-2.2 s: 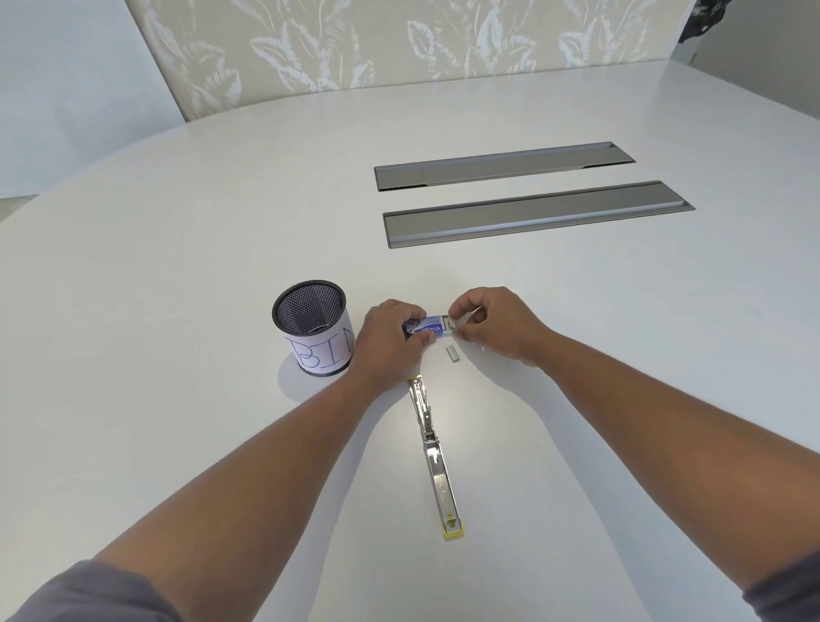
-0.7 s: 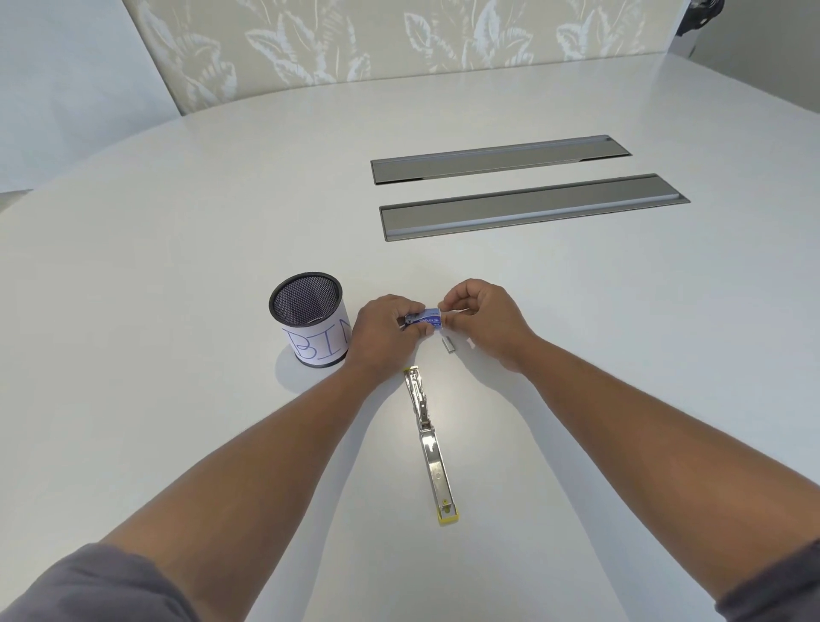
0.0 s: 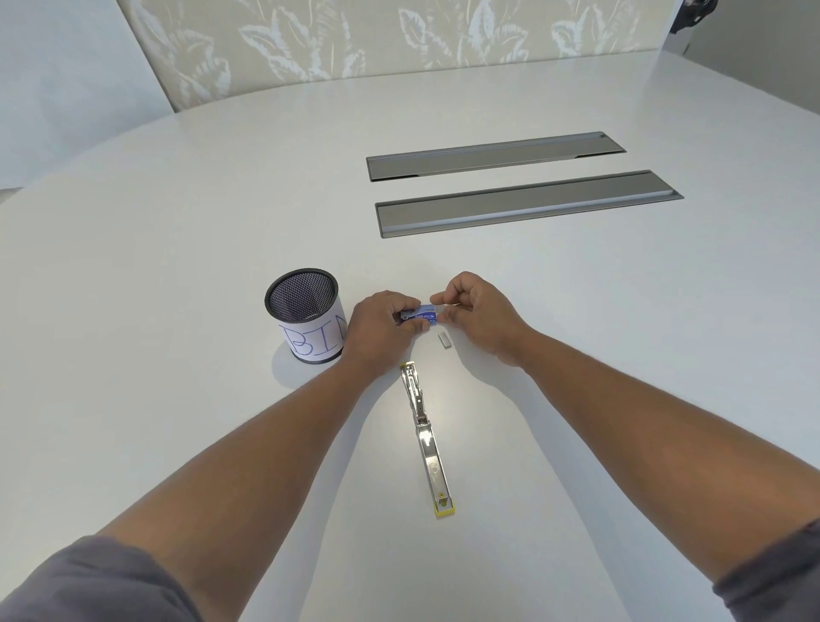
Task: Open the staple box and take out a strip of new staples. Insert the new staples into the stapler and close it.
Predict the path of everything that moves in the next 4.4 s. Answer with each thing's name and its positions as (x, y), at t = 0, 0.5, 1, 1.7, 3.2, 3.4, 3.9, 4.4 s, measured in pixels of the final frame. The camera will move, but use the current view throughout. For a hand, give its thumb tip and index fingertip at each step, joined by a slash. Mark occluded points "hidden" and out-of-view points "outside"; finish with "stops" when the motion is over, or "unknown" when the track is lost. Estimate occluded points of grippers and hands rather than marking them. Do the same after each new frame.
silver strip of staples: (445, 340) (441, 341) (437, 339) (420, 347) (411, 392) stops
metal stapler with yellow tips: (425, 433) (425, 433) (425, 433) (426, 434) (435, 445) stops
left hand: (426, 322)/(419, 305) (420, 325)/(411, 303) (399, 351)/(407, 336) (410, 348)/(414, 339) (399, 382)/(406, 375) (399, 385)/(406, 379) (411, 389)/(417, 386) (409, 393)/(419, 389)
right hand: (447, 314)/(449, 305) (447, 344)/(456, 335) (446, 346)/(450, 341) (425, 356)/(431, 357) (412, 411)/(415, 399) stops

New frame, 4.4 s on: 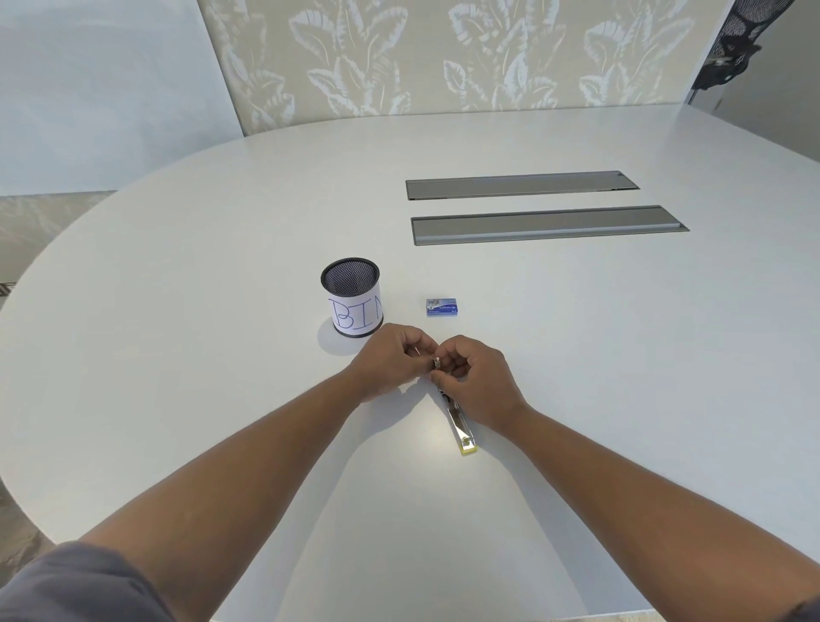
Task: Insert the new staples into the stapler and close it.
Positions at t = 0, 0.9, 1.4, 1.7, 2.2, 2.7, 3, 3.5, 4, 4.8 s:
left hand: (430, 362)/(439, 358) (435, 364)/(431, 355) (431, 359)/(428, 346) stops

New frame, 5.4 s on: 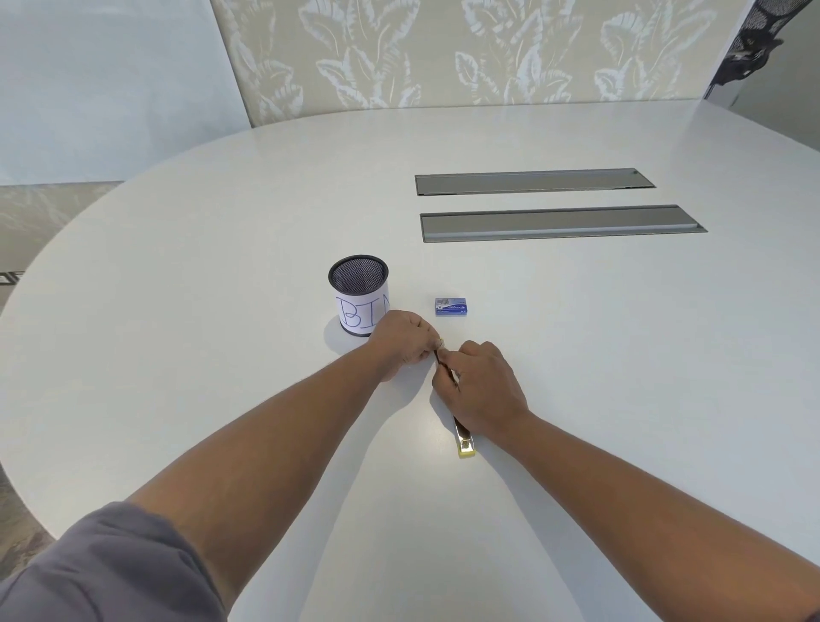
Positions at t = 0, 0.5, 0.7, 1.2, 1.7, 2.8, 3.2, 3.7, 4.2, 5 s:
metal stapler with yellow tips: (454, 400) (453, 395) (455, 391) (459, 380) (456, 378) (463, 388) (466, 394) (466, 395) (452, 362) (451, 364)
left hand: (434, 350)/(437, 345) (435, 338)/(438, 339) (440, 342)/(437, 340) (440, 335)/(429, 330) (434, 338)/(428, 337) (468, 380)/(467, 370) (472, 389)/(475, 376) (474, 390)/(474, 378) (454, 354)/(450, 334) (442, 388)/(442, 344)
right hand: (443, 366)/(443, 366) (440, 379)/(451, 327) (441, 386)/(444, 337) (448, 374)/(459, 326) (451, 390)/(453, 350) (459, 342)/(452, 357) (458, 345)/(461, 361) (460, 347)/(464, 364) (463, 323)/(426, 333) (454, 374)/(455, 349)

